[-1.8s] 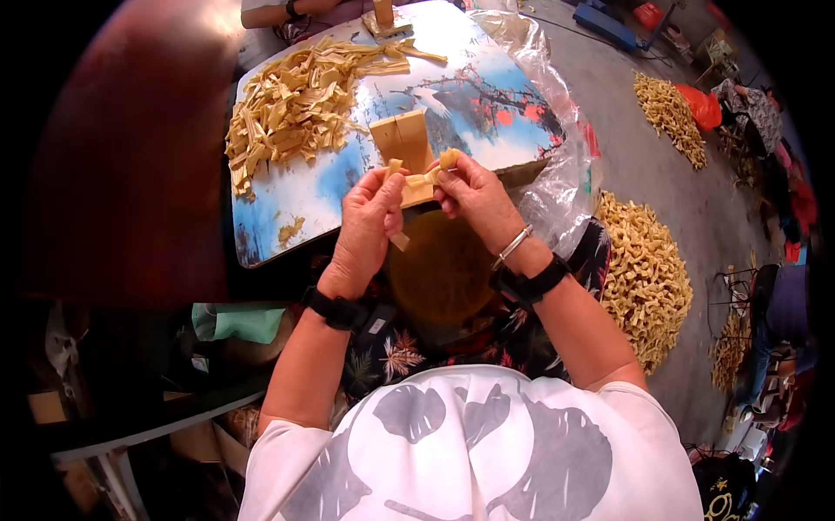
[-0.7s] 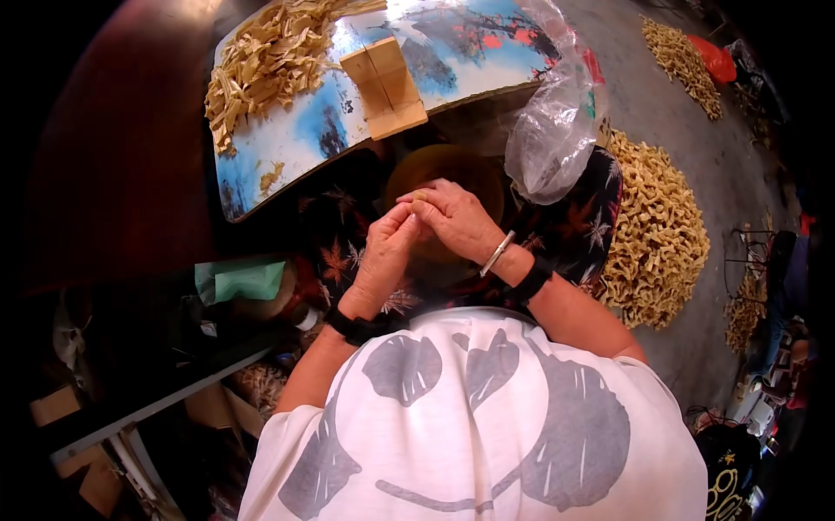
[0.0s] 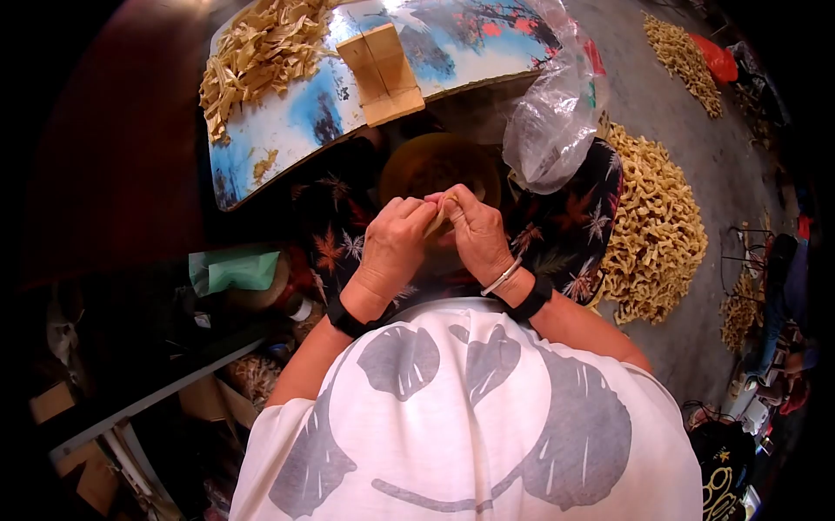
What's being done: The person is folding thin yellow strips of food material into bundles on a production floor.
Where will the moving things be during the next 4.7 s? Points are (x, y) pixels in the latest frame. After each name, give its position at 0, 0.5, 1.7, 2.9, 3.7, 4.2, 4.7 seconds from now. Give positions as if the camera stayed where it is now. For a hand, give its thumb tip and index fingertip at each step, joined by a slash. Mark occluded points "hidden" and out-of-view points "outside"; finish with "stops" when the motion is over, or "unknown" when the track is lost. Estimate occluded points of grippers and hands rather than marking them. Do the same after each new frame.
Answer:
long yellow tofu skin strip: (438, 216) (429, 225) (424, 200) (419, 194) (416, 151) (373, 58) (352, 103)
left hand: (417, 218)/(435, 208) (422, 224)/(425, 219) (423, 215)/(415, 209) (419, 212)/(428, 214) (405, 168)/(414, 174) (353, 64)/(358, 76) (349, 104)/(366, 103)
right hand: (443, 201)/(439, 205) (439, 199)/(439, 202) (434, 191)/(419, 199) (419, 195)/(419, 182) (422, 134)/(420, 141) (397, 47)/(404, 46) (421, 104)/(428, 100)

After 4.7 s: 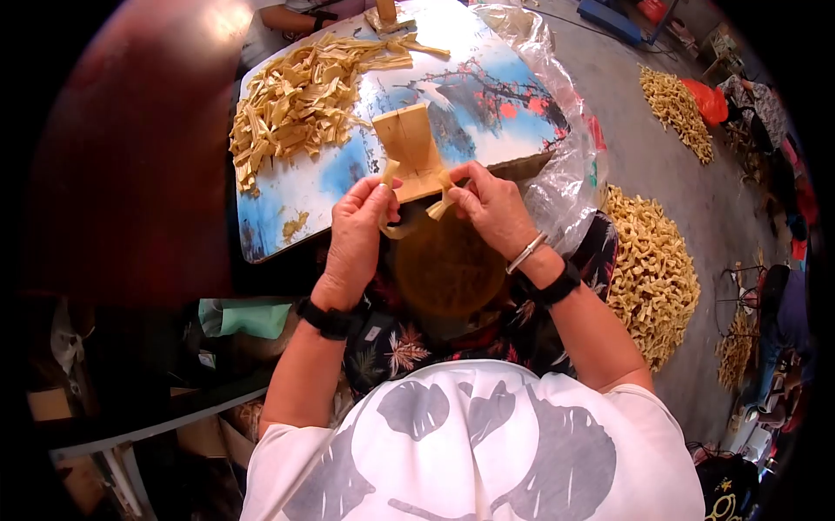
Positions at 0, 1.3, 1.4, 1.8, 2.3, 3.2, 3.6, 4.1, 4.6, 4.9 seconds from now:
long yellow tofu skin strip: (388, 182) (450, 286) (449, 284) (447, 277) (436, 264) (445, 271) (453, 264) (443, 262) (440, 234) (439, 215)
left hand: (386, 183)/(400, 183) (435, 285)/(450, 267) (438, 285)/(454, 268) (436, 277)/(435, 270) (407, 258)/(409, 250) (433, 276)/(434, 278) (439, 277)/(443, 282) (427, 268)/(433, 275) (427, 246)/(427, 246) (430, 241)/(426, 228)
right hand: (448, 189)/(453, 183) (451, 277)/(451, 279) (451, 282)/(448, 285) (457, 268)/(446, 275) (457, 285)/(464, 280) (451, 257)/(442, 266) (443, 275)/(445, 273) (449, 250)/(446, 249) (432, 268)/(434, 265) (434, 233)/(436, 248)

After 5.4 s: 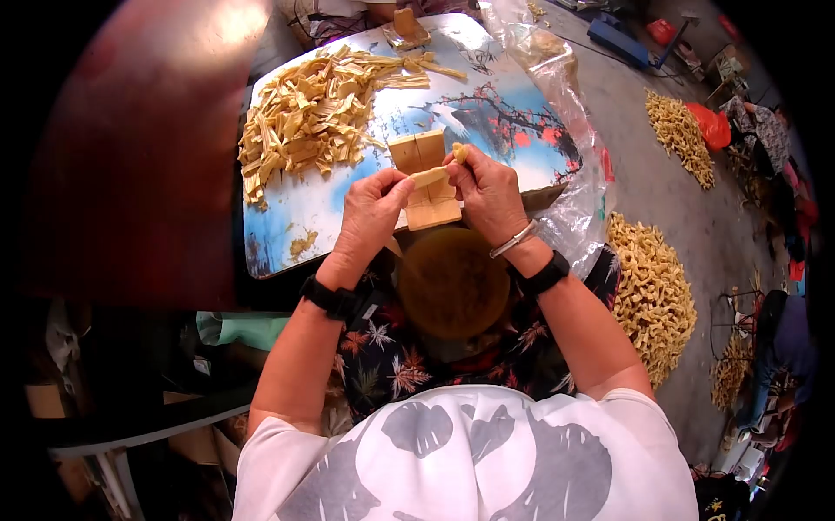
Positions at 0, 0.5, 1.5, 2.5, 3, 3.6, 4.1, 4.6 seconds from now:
long yellow tofu skin strip: (425, 177) (391, 171) (475, 321) (461, 313) (456, 301) (443, 288) (460, 295) (466, 301)
left hand: (410, 181)/(413, 188) (383, 174)/(394, 173) (454, 306)/(463, 306) (448, 308)/(460, 293) (443, 305)/(441, 297) (406, 278)/(410, 268) (457, 313)/(462, 299) (458, 316)/(462, 304)
right hand: (449, 165)/(455, 166) (456, 171)/(453, 168) (463, 318)/(462, 309) (463, 306)/(461, 306) (466, 296)/(452, 297) (465, 315)/(461, 315) (461, 291)/(463, 291) (467, 287)/(472, 286)

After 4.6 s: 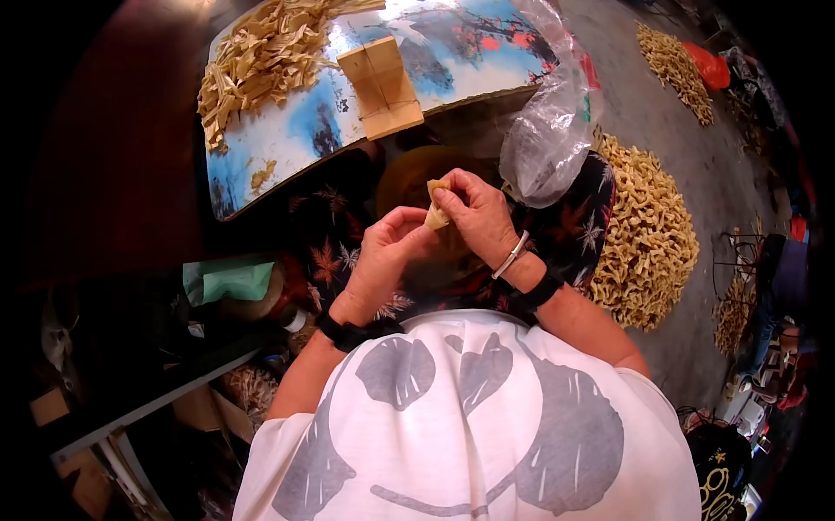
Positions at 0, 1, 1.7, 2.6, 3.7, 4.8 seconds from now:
long yellow tofu skin strip: (437, 210) (397, 125) (337, 84) (427, 236) (419, 203) (430, 203)
left hand: (428, 227)/(434, 214) (374, 141)/(379, 150) (330, 90)/(347, 90) (419, 222)/(424, 216) (415, 218)/(411, 212) (418, 216)/(429, 224)
right hand: (436, 193)/(443, 194) (420, 96)/(425, 113) (416, 72)/(416, 68) (434, 229)/(439, 223) (424, 201)/(416, 205) (428, 183)/(429, 187)

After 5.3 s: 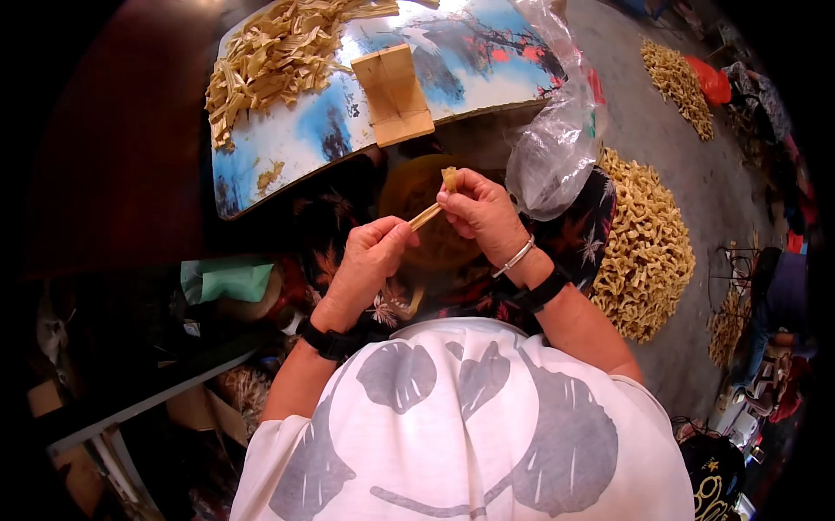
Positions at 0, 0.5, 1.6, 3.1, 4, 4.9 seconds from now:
long yellow tofu skin strip: (425, 216) (391, 82) (413, 232) (428, 229) (402, 205) (416, 219)
left hand: (410, 226)/(415, 244) (371, 92)/(370, 99) (402, 211)/(419, 220) (413, 227)/(411, 211) (414, 214)/(416, 202) (404, 222)/(408, 234)
right hand: (439, 196)/(441, 197) (412, 69)/(418, 73) (414, 237)/(420, 232) (437, 215)/(423, 224) (433, 217)/(435, 215) (419, 217)/(425, 210)

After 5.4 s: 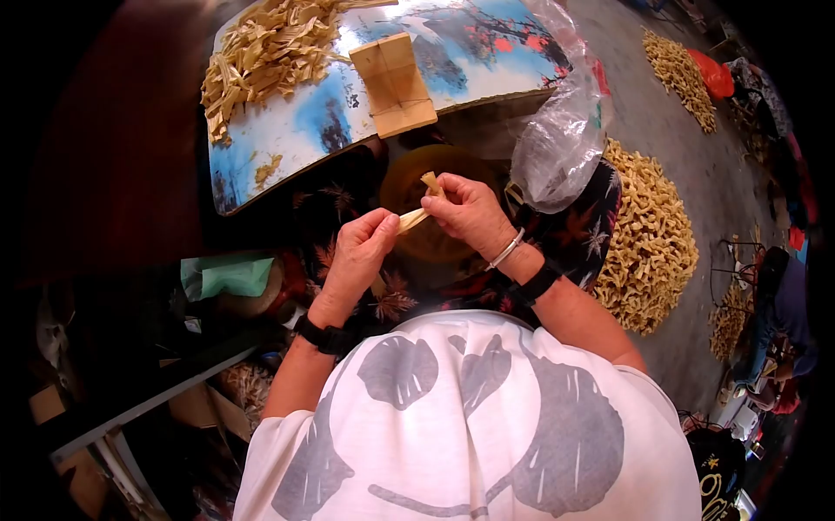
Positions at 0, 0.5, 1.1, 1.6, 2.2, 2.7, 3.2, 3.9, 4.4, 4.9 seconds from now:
long yellow tofu skin strip: (412, 219) (413, 222) (389, 71) (350, 78) (418, 229) (444, 226) (436, 225) (424, 225) (427, 230) (422, 218)
left hand: (398, 217)/(401, 227) (408, 199)/(409, 202) (370, 75)/(368, 80) (355, 83)/(360, 86) (416, 202)/(429, 210) (427, 223)/(433, 218) (419, 228)/(421, 222) (424, 228)/(428, 224) (412, 227)/(414, 227) (407, 216)/(415, 207)
right hand: (421, 200)/(427, 204) (413, 223)/(421, 235) (410, 51)/(419, 60) (417, 80)/(428, 76) (419, 236)/(420, 227) (448, 206)/(444, 221) (430, 229)/(428, 226) (428, 230)/(441, 227) (429, 235)/(439, 217) (429, 230)/(439, 218)

